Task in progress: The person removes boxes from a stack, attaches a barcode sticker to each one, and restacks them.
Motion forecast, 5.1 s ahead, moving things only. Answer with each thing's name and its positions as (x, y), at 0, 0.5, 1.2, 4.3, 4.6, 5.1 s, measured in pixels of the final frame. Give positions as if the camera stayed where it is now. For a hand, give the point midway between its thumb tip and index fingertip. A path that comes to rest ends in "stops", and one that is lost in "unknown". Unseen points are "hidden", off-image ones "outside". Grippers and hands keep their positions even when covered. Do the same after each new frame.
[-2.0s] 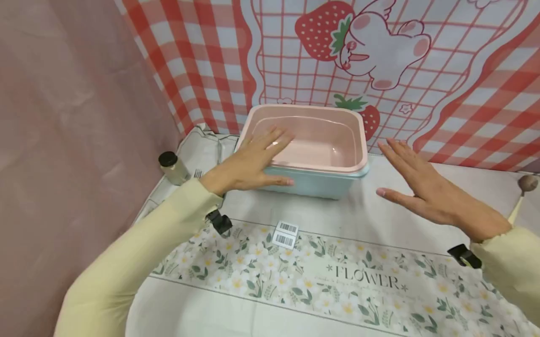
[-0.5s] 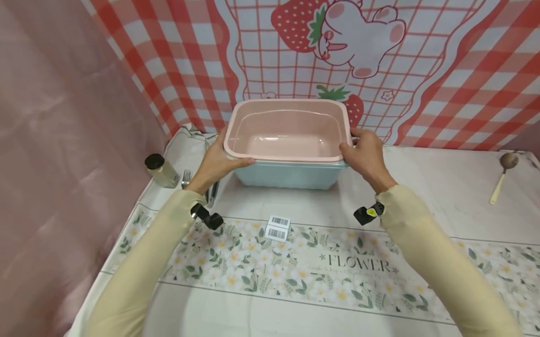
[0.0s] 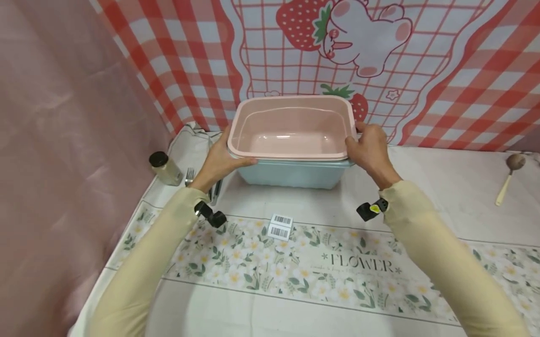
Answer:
pink plastic basin: (292, 129) (292, 125) (293, 120) (450, 137) (439, 146) (427, 153)
right hand: (349, 132) (348, 120) (352, 117) (524, 135) (505, 141) (493, 148)

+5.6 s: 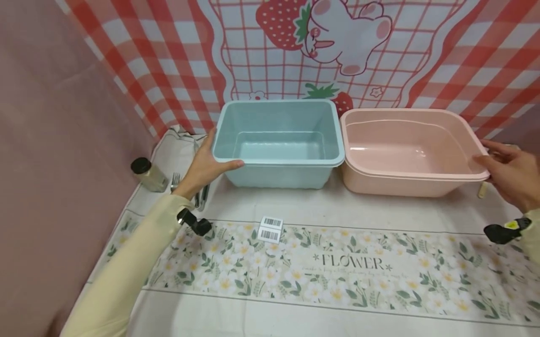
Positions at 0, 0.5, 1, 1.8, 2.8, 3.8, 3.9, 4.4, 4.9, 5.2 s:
white barcode sticker: (272, 222) (272, 222) (272, 222) (273, 222) (287, 213) (293, 213) (293, 213) (295, 215) (303, 207) (312, 203)
white barcode sticker: (269, 235) (269, 235) (269, 235) (272, 237) (288, 229) (298, 227) (298, 227) (298, 228) (293, 233) (284, 237)
light blue sticker backing paper: (270, 228) (270, 228) (270, 228) (272, 230) (287, 221) (296, 222) (296, 222) (297, 224) (295, 222) (285, 230)
left hand: (233, 143) (220, 152) (248, 209) (266, 223) (280, 221) (293, 214) (294, 214) (295, 216) (285, 223) (279, 229)
right hand: (475, 145) (491, 149) (381, 206) (281, 227) (296, 217) (294, 215) (294, 216) (297, 215) (305, 207) (310, 202)

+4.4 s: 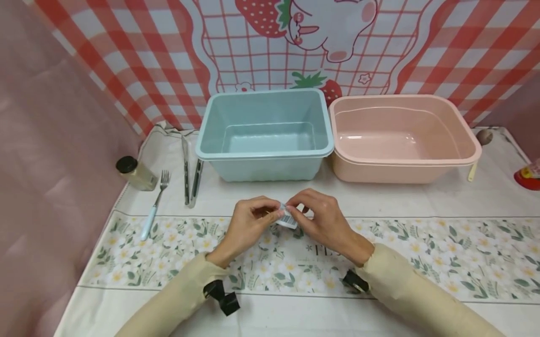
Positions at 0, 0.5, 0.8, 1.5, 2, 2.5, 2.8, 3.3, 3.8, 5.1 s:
white barcode sticker: (284, 209) (292, 200) (301, 195) (298, 196) (292, 198) (288, 199) (289, 194) (283, 192) (270, 181) (268, 169)
white barcode sticker: (288, 222) (283, 227) (275, 231) (268, 237) stops
light blue sticker backing paper: (287, 217) (285, 216) (276, 224) (269, 231) stops
left hand: (284, 210) (276, 217) (270, 223) (272, 206) (289, 196) (285, 201) (281, 196) (274, 194) (261, 184) (259, 169)
right hand: (287, 208) (295, 200) (300, 195) (299, 196) (295, 201) (289, 209) (292, 200) (292, 193) (279, 184) (276, 174)

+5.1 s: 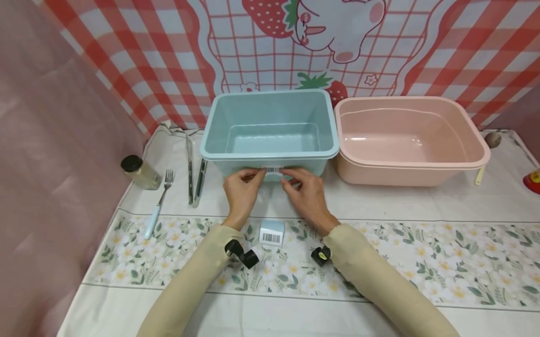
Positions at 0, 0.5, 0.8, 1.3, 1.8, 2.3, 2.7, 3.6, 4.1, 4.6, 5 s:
white barcode sticker: (271, 238) (271, 238) (271, 238) (271, 238) (271, 238) (276, 239) (277, 238) (299, 222) (311, 222) (312, 226) (314, 228)
light blue sticker backing paper: (272, 232) (272, 232) (272, 232) (272, 232) (272, 232) (275, 232) (276, 232) (299, 222) (319, 216) (311, 222) (304, 226)
left hand: (263, 170) (263, 170) (269, 174) (270, 179) (270, 208) (270, 229) (271, 229) (304, 222) (315, 221) (306, 213) (295, 218)
right hand: (281, 175) (281, 175) (276, 175) (276, 177) (288, 198) (285, 229) (283, 232) (304, 223) (315, 224) (314, 229) (315, 230)

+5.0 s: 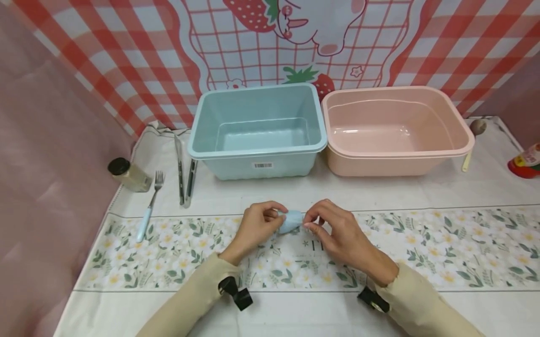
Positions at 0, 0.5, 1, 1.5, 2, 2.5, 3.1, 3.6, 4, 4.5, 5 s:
white barcode sticker: (303, 223) (307, 222) (306, 223) (316, 206) (325, 197) (373, 189) (395, 176) (387, 167) stops
left hand: (286, 213) (283, 212) (302, 223) (304, 208) (316, 197) (362, 189) (384, 176) (377, 171) (376, 172) (374, 172) (385, 174)
right hand: (305, 224) (309, 221) (312, 221) (324, 204) (336, 199) (383, 192) (403, 176) (396, 170) (395, 168) (399, 168) (393, 169)

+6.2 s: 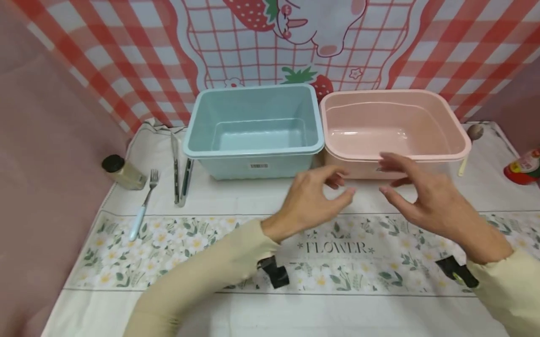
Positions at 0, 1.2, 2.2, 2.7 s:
pink plastic basin: (392, 134) (390, 134) (411, 112) hidden
white barcode sticker: hidden (386, 170) (401, 154) hidden
left hand: (348, 179) (202, 132) (204, 130) unknown
right hand: (379, 170) (446, 134) (494, 118) unknown

